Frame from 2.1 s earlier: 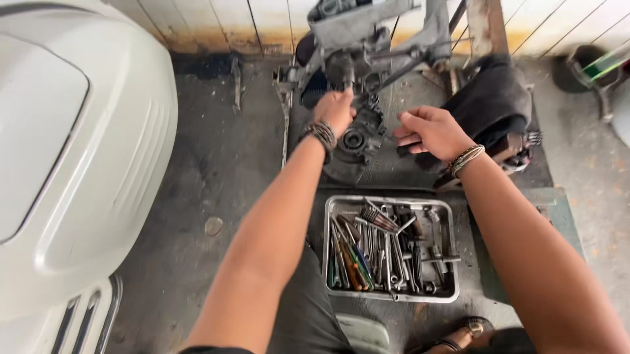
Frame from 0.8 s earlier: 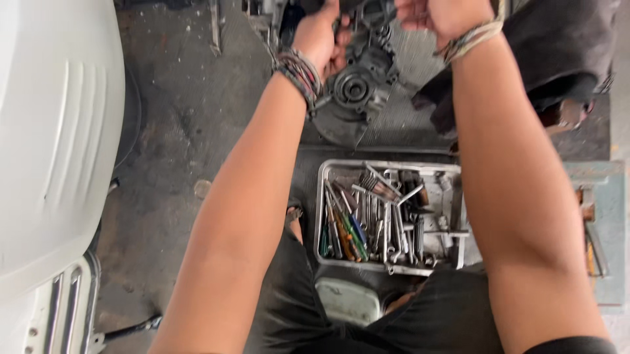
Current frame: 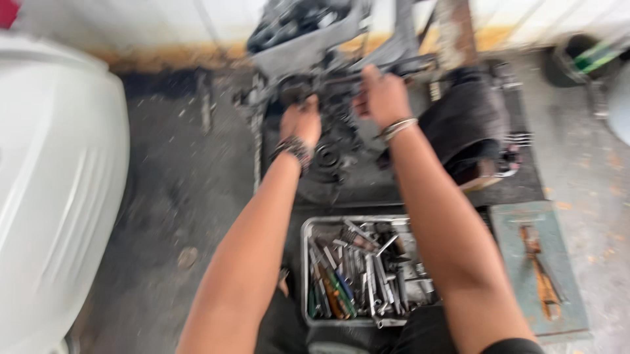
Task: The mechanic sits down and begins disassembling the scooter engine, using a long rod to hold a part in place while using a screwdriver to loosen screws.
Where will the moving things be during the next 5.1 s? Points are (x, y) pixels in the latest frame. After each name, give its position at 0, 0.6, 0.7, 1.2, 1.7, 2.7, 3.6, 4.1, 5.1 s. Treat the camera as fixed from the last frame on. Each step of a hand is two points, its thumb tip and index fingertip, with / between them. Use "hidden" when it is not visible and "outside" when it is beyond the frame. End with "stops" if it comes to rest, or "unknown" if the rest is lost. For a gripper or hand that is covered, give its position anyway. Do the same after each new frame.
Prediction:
steel crankshaft with connecting rod: (300, 90) (288, 93) (288, 91) (292, 94) (296, 98) (286, 93) (284, 92) (288, 94) (283, 95)
left hand: (314, 95)/(314, 115) (301, 102)/(303, 112) (304, 102)/(299, 115) (285, 83)/(300, 126) (278, 81)/(314, 117) (300, 95)/(307, 107) (310, 87)/(298, 126) (323, 81)/(300, 113) (291, 92)/(266, 108)
right hand: (365, 68)/(360, 94) (341, 76)/(342, 98) (341, 77)/(342, 98) (344, 73)/(348, 93) (343, 73)/(348, 94) (343, 77)/(350, 98) (341, 75)/(352, 97) (330, 82)/(357, 98) (345, 60)/(347, 86)

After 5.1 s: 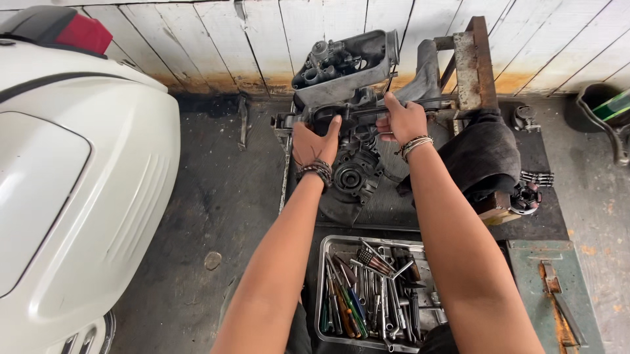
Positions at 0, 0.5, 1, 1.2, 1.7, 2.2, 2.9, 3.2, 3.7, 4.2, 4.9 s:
left hand: (336, 117)/(311, 127) (328, 109)/(302, 107) (315, 112)/(305, 99) (321, 111)/(305, 99) (313, 108)/(303, 94) (316, 108)/(303, 96) (340, 144)/(314, 120) (334, 142)/(315, 121) (349, 190)/(346, 181) (355, 217)/(354, 213) (351, 247)/(348, 241)
right hand: (386, 93)/(385, 115) (375, 93)/(372, 104) (371, 97)/(372, 102) (387, 93)/(378, 96) (379, 93)/(367, 109) (384, 91)/(378, 94) (379, 108)/(383, 117) (373, 114)/(376, 117) (348, 201)/(347, 198) (362, 217)/(363, 213) (381, 269)/(382, 260)

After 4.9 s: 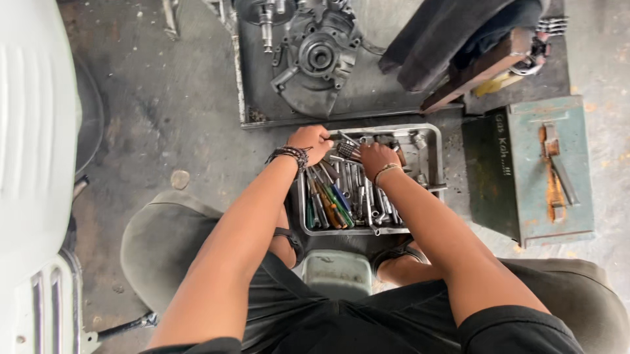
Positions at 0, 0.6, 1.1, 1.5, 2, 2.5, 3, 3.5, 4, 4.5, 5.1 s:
long green-handled screwdriver: (335, 198) (335, 198) (335, 198) (333, 203) (340, 190) (336, 169) (346, 166) (343, 121) outside outside outside
bundled set of metal bits: (351, 151) (321, 134) (288, 141) (295, 168) (318, 163) stops
left hand: (331, 144)/(327, 138) (325, 127)/(312, 118) (290, 131)/(279, 127) (297, 159)/(288, 153) (325, 156)/(316, 148) (317, 124)/(315, 137) (309, 90)/(325, 107) (285, 50)/(290, 60) outside outside outside
right hand: (367, 163)/(367, 153) (330, 160)/(333, 148) (319, 183)/(325, 176) (320, 182)/(327, 182) (335, 164)/(340, 160) (336, 152)/(341, 151) (338, 145)/(345, 144) (334, 100)/(341, 113) outside outside outside

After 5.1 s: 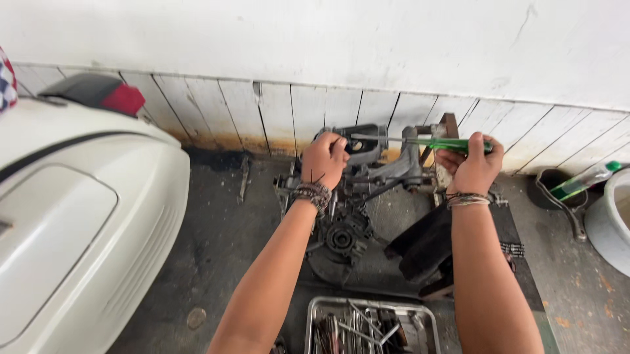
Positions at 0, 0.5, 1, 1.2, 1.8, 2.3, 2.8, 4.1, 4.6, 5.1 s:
long green-handled screwdriver: (420, 142) (417, 130) (413, 129) (415, 129) (414, 130) (414, 129) stops
left hand: (340, 138)/(345, 147) (341, 132)/(342, 126) (341, 135)/(341, 130) (342, 135)/(341, 131) (347, 131)/(342, 130) (348, 134)/(343, 136) (348, 132)/(340, 136) (345, 136)/(344, 136) (344, 136)/(342, 135) (342, 136)/(341, 131)
right hand: (483, 133)/(481, 136) (468, 112)/(467, 122) (472, 112)/(470, 115) (471, 111)/(471, 115) (460, 112)/(468, 116) (459, 112)/(467, 114) (483, 111)/(471, 116) (483, 111)/(471, 117) (482, 99)/(468, 108) (467, 103)/(457, 111)

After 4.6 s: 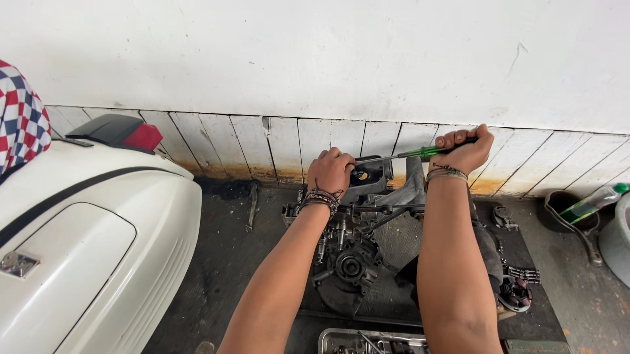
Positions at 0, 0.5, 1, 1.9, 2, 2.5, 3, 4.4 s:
right hand: (482, 128)/(470, 136) (469, 132)/(459, 140) (469, 137)/(464, 138) (457, 141)/(467, 141) (458, 141)/(469, 139) (460, 141)/(480, 133) (462, 140)/(478, 133) (466, 142)/(479, 131)

